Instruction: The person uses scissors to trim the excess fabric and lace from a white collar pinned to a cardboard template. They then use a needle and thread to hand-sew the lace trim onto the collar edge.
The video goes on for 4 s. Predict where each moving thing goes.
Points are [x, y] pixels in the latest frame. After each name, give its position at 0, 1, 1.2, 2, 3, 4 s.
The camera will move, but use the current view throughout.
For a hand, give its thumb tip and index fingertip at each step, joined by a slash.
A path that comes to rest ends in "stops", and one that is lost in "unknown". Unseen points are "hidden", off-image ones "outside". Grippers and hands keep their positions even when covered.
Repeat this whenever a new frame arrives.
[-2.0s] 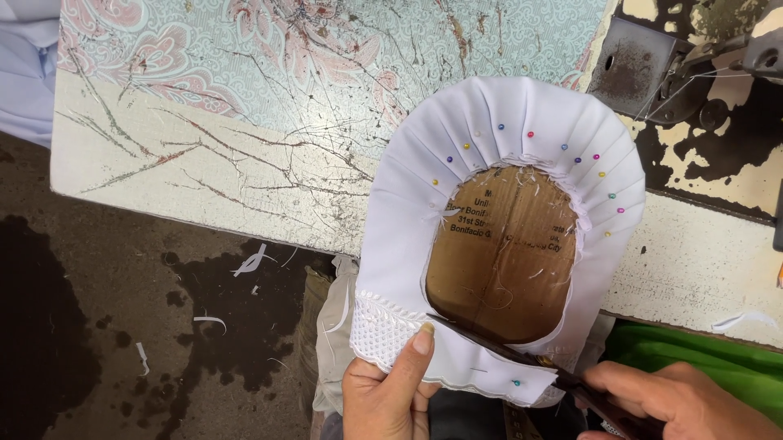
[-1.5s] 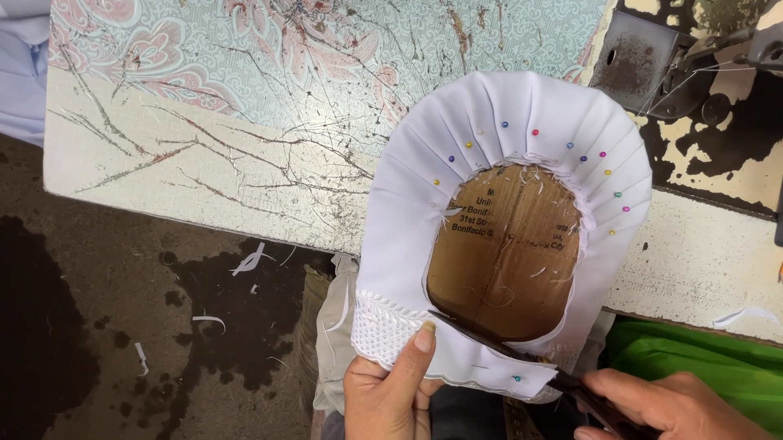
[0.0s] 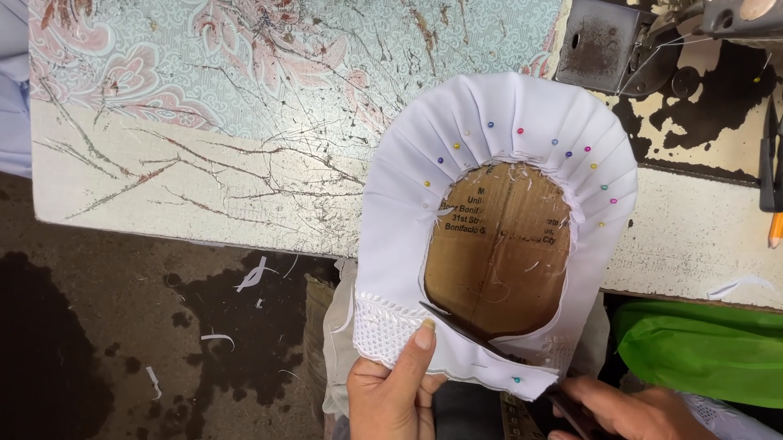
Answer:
white pleated collar pinned on cardboard template: [494, 236] [445, 205] [463, 220] [474, 219] [475, 216] [484, 227]
large dark tailor's scissors: [538, 374] [521, 351] [522, 350] [551, 352] [544, 343] [532, 375]
left hand: [429, 331]/[429, 325] [354, 295]/[351, 277] [387, 295]/[379, 284] [406, 288]/[383, 315] [415, 290]/[386, 310] [421, 294]/[397, 309]
right hand: outside/[543, 388] [552, 419]/[536, 381] [544, 413]/[540, 386] [581, 413]/[577, 384] [570, 408]/[581, 389] [532, 425]/[537, 399]

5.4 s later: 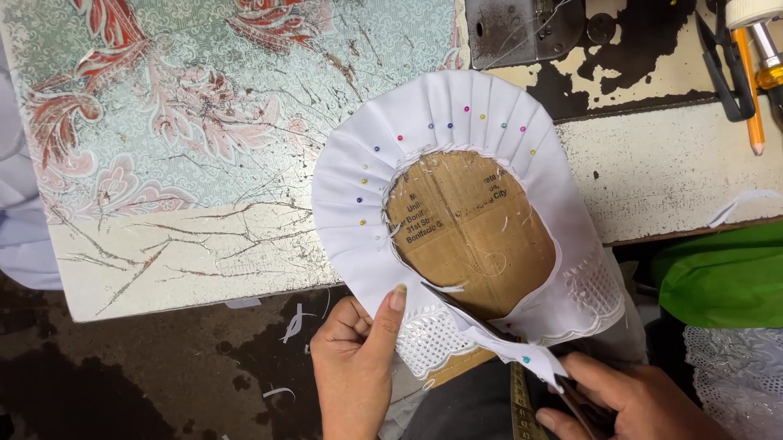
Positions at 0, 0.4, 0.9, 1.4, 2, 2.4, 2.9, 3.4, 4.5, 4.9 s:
white pleated collar pinned on cardboard template: [460, 226] [459, 226] [473, 237] [501, 242] [493, 245] [494, 241] [499, 243] [504, 246] [514, 245] [517, 247]
large dark tailor's scissors: [538, 363] [524, 359] [555, 370] [568, 377] [559, 394] [554, 392] [550, 388] [552, 386] [543, 388] [543, 391]
left hand: [398, 294]/[373, 346] [397, 293]/[375, 344] [389, 292]/[372, 331] [418, 290]/[409, 294] [417, 294]/[415, 337] [419, 295]/[403, 351] [423, 297]/[421, 333] [422, 283]/[423, 323] [417, 266]/[406, 328] [418, 269]/[425, 324]
right hand: [545, 417]/[538, 367] [534, 409]/[529, 371] [545, 406]/[532, 367] [559, 424]/[549, 380] [558, 432]/[540, 390] [539, 436]/[541, 405] [534, 437]/[529, 391] [540, 418]/[535, 409] [526, 420]/[522, 408] [523, 429]/[506, 381]

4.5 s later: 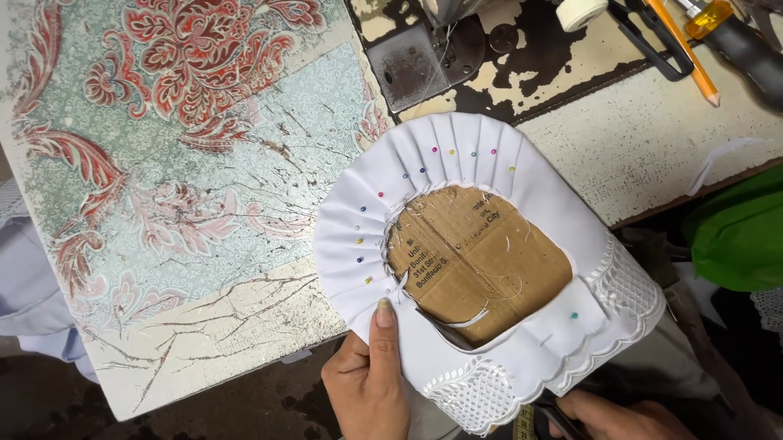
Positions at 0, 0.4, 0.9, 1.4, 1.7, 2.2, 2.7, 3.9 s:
white pleated collar pinned on cardboard template: [477, 269] [480, 270] [479, 271] [479, 272] [481, 270] [441, 275] [386, 293] [379, 258]
large dark tailor's scissors: [551, 409] [547, 412] [538, 418] [536, 417] [532, 421] [625, 361] [628, 144] [601, 110]
left hand: [385, 312]/[387, 376] [387, 315]/[406, 367] [385, 315]/[409, 365] [385, 311]/[401, 370] [395, 316]/[420, 364] [349, 310]/[347, 380] [375, 396]/[270, 342] [410, 382]/[387, 332]
right hand: outside/[553, 428] outside/[528, 401] outside/[518, 421] [533, 431]/[514, 424] outside/[497, 403] outside/[641, 421] [630, 235]/[699, 206] [500, 355]/[478, 335]

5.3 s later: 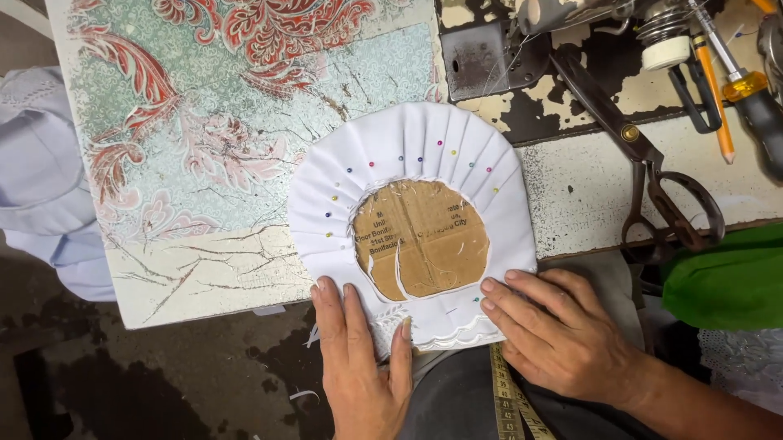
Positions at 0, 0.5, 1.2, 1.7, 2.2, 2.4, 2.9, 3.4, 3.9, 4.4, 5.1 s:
white pleated collar pinned on cardboard template: [414, 232] [416, 231] [420, 239] [423, 241] [422, 240] [425, 242] [433, 252] [443, 279] [437, 261] [429, 250] [420, 243]
left hand: [403, 327]/[348, 289] [415, 333]/[354, 288] [425, 348]/[364, 291] [426, 345]/[365, 290] [431, 359]/[368, 298] [421, 364]/[395, 326] [400, 361]/[404, 345] [384, 374]/[383, 361] [398, 362]/[392, 367] [314, 361]/[334, 366] [326, 351]/[339, 392]
right hand: [500, 334]/[486, 305] [499, 337]/[485, 304] [493, 312]/[491, 301] [504, 319]/[499, 311] [499, 345]/[503, 310] [500, 347]/[499, 310] [500, 324]/[495, 311] [517, 370]/[516, 323] [503, 362]/[487, 337] [490, 355]/[466, 332] [481, 354]/[450, 332]

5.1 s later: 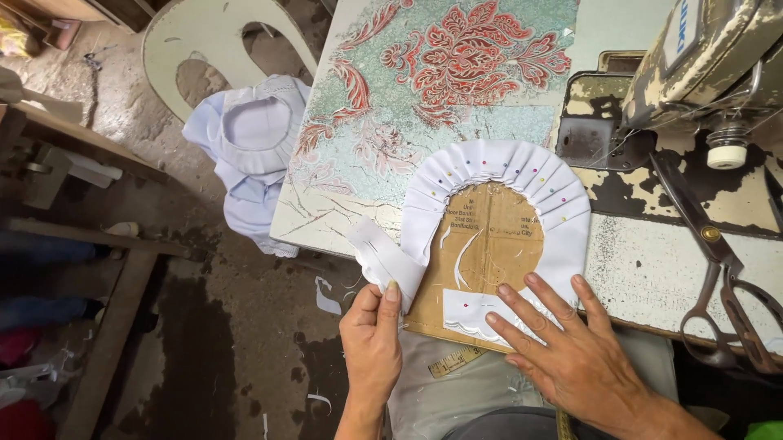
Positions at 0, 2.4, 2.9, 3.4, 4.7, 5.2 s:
white pleated collar pinned on cardboard template: [492, 242] hidden hidden hidden [479, 231] [479, 215]
sewing needle with white thread: hidden hidden outside hidden [588, 280] [581, 240]
right hand: [507, 356]/[489, 317] outside outside outside [580, 292]/[575, 292] [592, 250]/[595, 246]

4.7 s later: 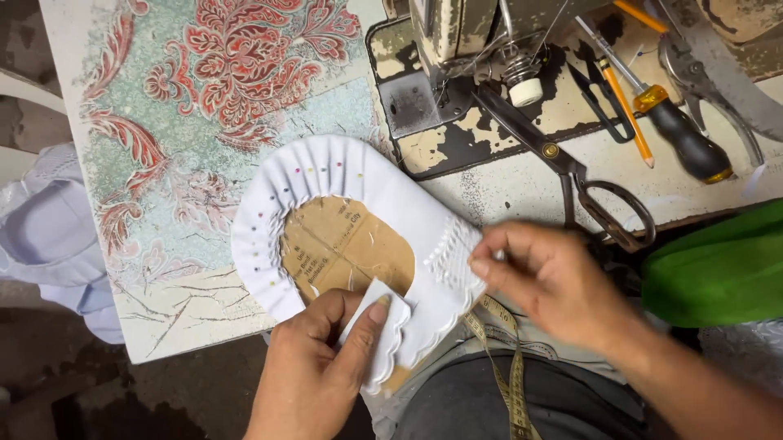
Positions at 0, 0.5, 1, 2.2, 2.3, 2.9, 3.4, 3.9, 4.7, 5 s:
white pleated collar pinned on cardboard template: [352, 259] [345, 242] [358, 236] [346, 243] [347, 243] [353, 245] [355, 250] [355, 248] [347, 248] [347, 251]
sewing needle with white thread: [477, 254] [453, 217] [482, 229] [470, 304] [473, 299] [470, 280] [466, 285] [464, 291] [461, 298] [466, 299]
left hand: [381, 308]/[382, 329] [376, 286]/[390, 244] [419, 262]/[423, 240] [405, 289]/[412, 293] [407, 301]/[409, 301] [420, 308]/[409, 313] [413, 319]/[406, 319] [383, 317]/[378, 309] [397, 321]/[372, 244] [396, 312]/[391, 291]
right hand: [475, 271]/[471, 272] [467, 224]/[468, 217] [489, 237]/[489, 231] [481, 307]/[474, 300] [484, 308]/[477, 301] [479, 295]/[474, 296] [475, 301]/[472, 299] [473, 305]/[472, 295] [467, 309]/[466, 297] [472, 312]/[469, 304]

